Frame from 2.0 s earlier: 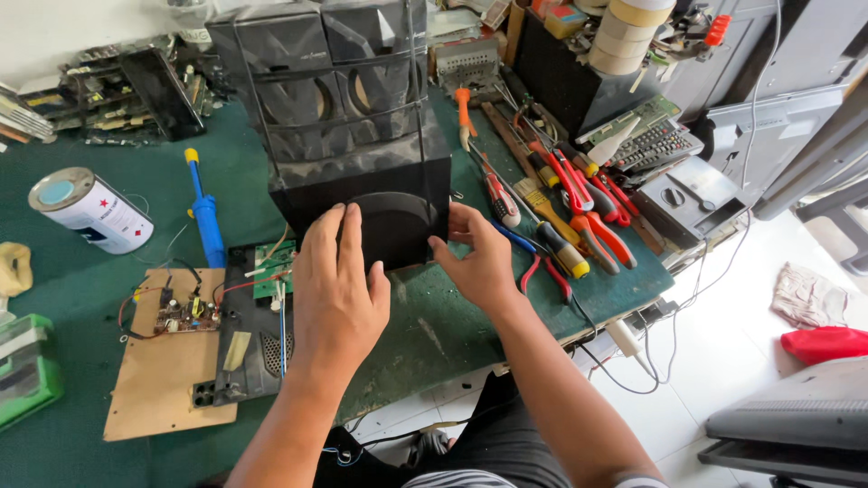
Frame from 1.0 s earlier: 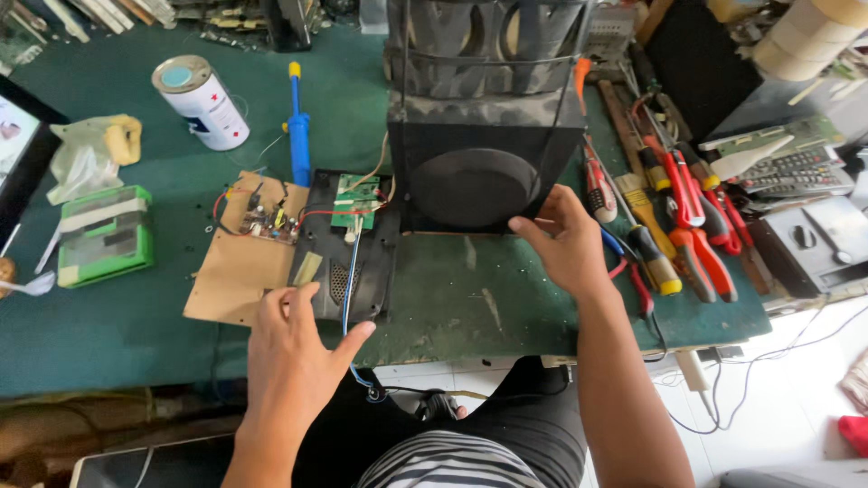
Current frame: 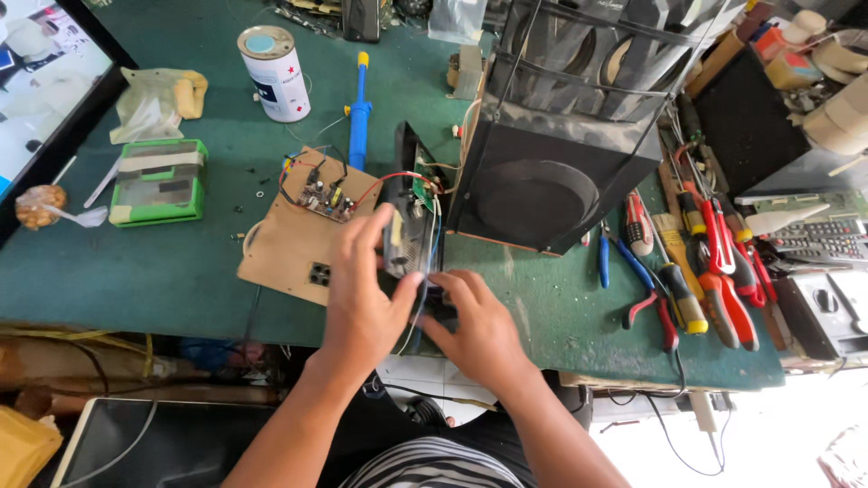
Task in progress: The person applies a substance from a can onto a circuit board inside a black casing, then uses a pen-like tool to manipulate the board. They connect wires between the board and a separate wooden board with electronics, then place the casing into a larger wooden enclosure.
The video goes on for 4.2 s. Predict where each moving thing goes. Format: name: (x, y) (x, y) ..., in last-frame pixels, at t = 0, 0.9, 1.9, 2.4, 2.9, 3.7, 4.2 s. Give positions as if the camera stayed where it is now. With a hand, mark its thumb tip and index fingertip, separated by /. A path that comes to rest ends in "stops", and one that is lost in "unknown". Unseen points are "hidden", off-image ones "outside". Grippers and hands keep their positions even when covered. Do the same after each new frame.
black subwoofer enclosure with strapped small speakers: (570, 129) (570, 129) (561, 117) (528, 154) (540, 164) stops
wooden board with electronics: (306, 224) (299, 213) (335, 125) (327, 104) (321, 114) (295, 129) (242, 106)
black casing panel with green circuit board: (414, 217) (402, 235) (376, 223) stops
black cable with red and white RCA plugs: hidden hidden hidden hidden (635, 197) (611, 334) (667, 294)
left hand: (417, 279)/(389, 218) (257, 231)/(246, 224) (282, 92)/(287, 92) (282, 78)/(281, 93) (290, 77)/(284, 97) (240, 106)/(240, 119) (139, 95)/(143, 97)
right hand: (423, 327)/(431, 284) (430, 315)/(447, 305) (547, 248)/(589, 248) (449, 279)/(483, 281) (639, 255)/(636, 260) (609, 370)/(588, 339) (681, 342)/(684, 314)

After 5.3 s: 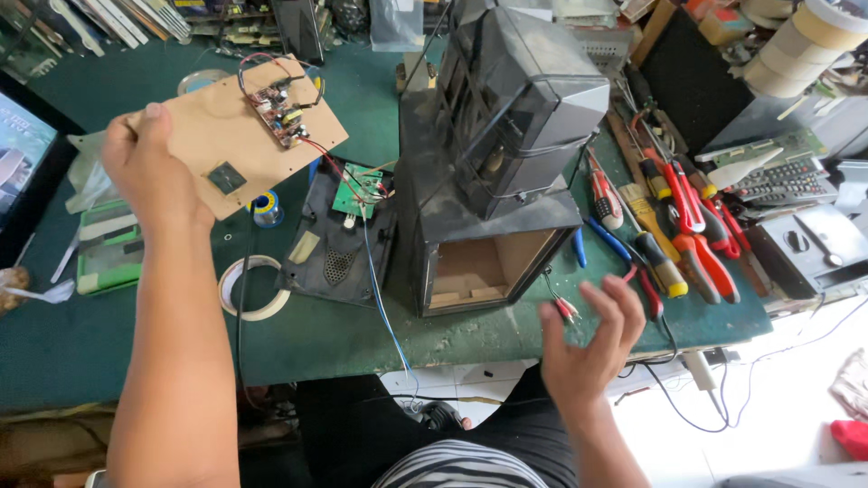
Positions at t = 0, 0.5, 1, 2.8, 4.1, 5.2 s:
black subwoofer enclosure with strapped small speakers: (495, 169) (495, 169) (495, 169) (470, 263) (494, 168) (498, 160)
wooden board with electronics: (244, 133) (250, 131) (260, 145) (253, 210) (262, 167) (287, 176)
black casing panel with green circuit board: (342, 233) (339, 232) (351, 274) (327, 266) stops
left hand: (158, 121)/(159, 148) (141, 117)/(153, 139) (167, 132)/(172, 160) (190, 245)/(237, 190) (171, 173)/(184, 179) (247, 198)/(233, 164)
right hand: (535, 317)/(566, 298) (349, 314)/(347, 319) (376, 372)/(381, 354) (508, 239)/(508, 238) (493, 201)/(497, 197) (388, 348)/(382, 343)

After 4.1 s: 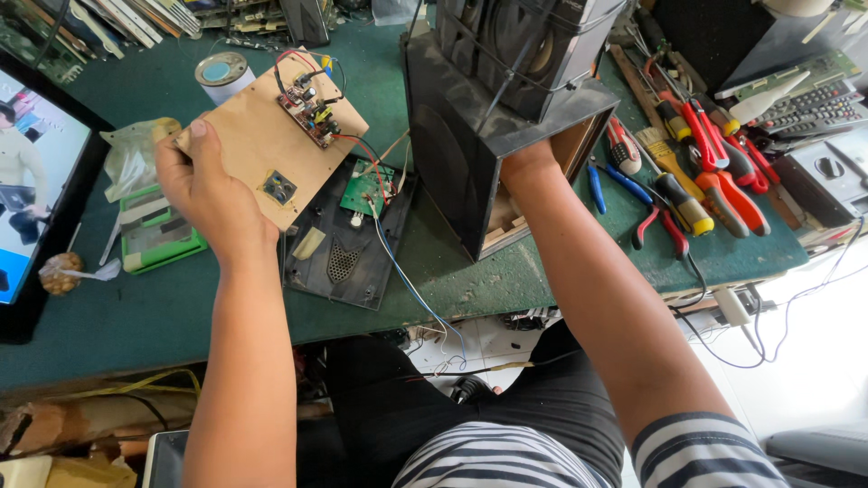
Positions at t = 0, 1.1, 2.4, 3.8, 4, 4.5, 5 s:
black subwoofer enclosure with strapped small speakers: (505, 108) (535, 78) stops
wooden board with electronics: (278, 138) (303, 153) (323, 156) (316, 137) stops
black casing panel with green circuit board: (350, 233) (350, 233) (346, 250) (345, 242) (354, 242) (369, 244) (367, 259)
left hand: (197, 137)/(208, 145) (267, 172)/(251, 141) (326, 206)/(329, 198) (326, 207)/(331, 177) (327, 211)/(327, 182) (331, 210)/(329, 184) (336, 206)/(341, 179)
right hand: (506, 150)/(510, 146) (416, 296)/(410, 292) (386, 184)/(374, 162) (528, 234)/(529, 231) (522, 236)/(524, 228) (514, 167)/(526, 139) (500, 150)/(477, 158)

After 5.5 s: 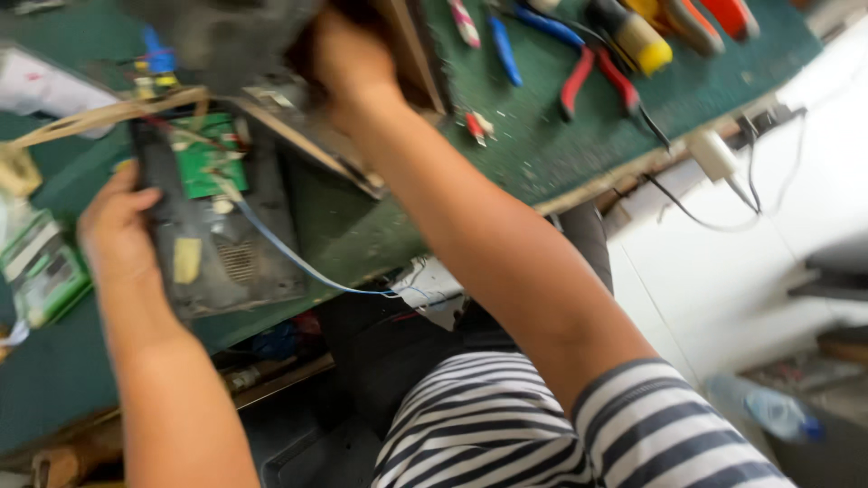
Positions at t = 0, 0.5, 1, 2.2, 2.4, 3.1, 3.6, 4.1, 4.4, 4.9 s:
black casing panel with green circuit board: (220, 217) (211, 204) (217, 226) (194, 223) (187, 223) (201, 220) (171, 207) (154, 215) (166, 216) (156, 215)
left hand: (149, 201)/(139, 164) (151, 172)/(143, 141) (161, 156)/(160, 142) (150, 154)/(142, 145) (142, 152)/(134, 144) (138, 147)/(145, 148) (77, 135)/(94, 136) (115, 159)/(94, 140) (135, 170)/(102, 146) (125, 168)/(87, 144)
right hand: (317, 19)/(299, 43) (227, 248)/(229, 252) (131, 152)/(118, 137) (127, 154)/(134, 152) (127, 135)/(126, 132) (176, 176)/(166, 159) (156, 149)/(154, 131) (174, 153)/(180, 147) (179, 150)/(187, 150) (168, 151)/(173, 147)

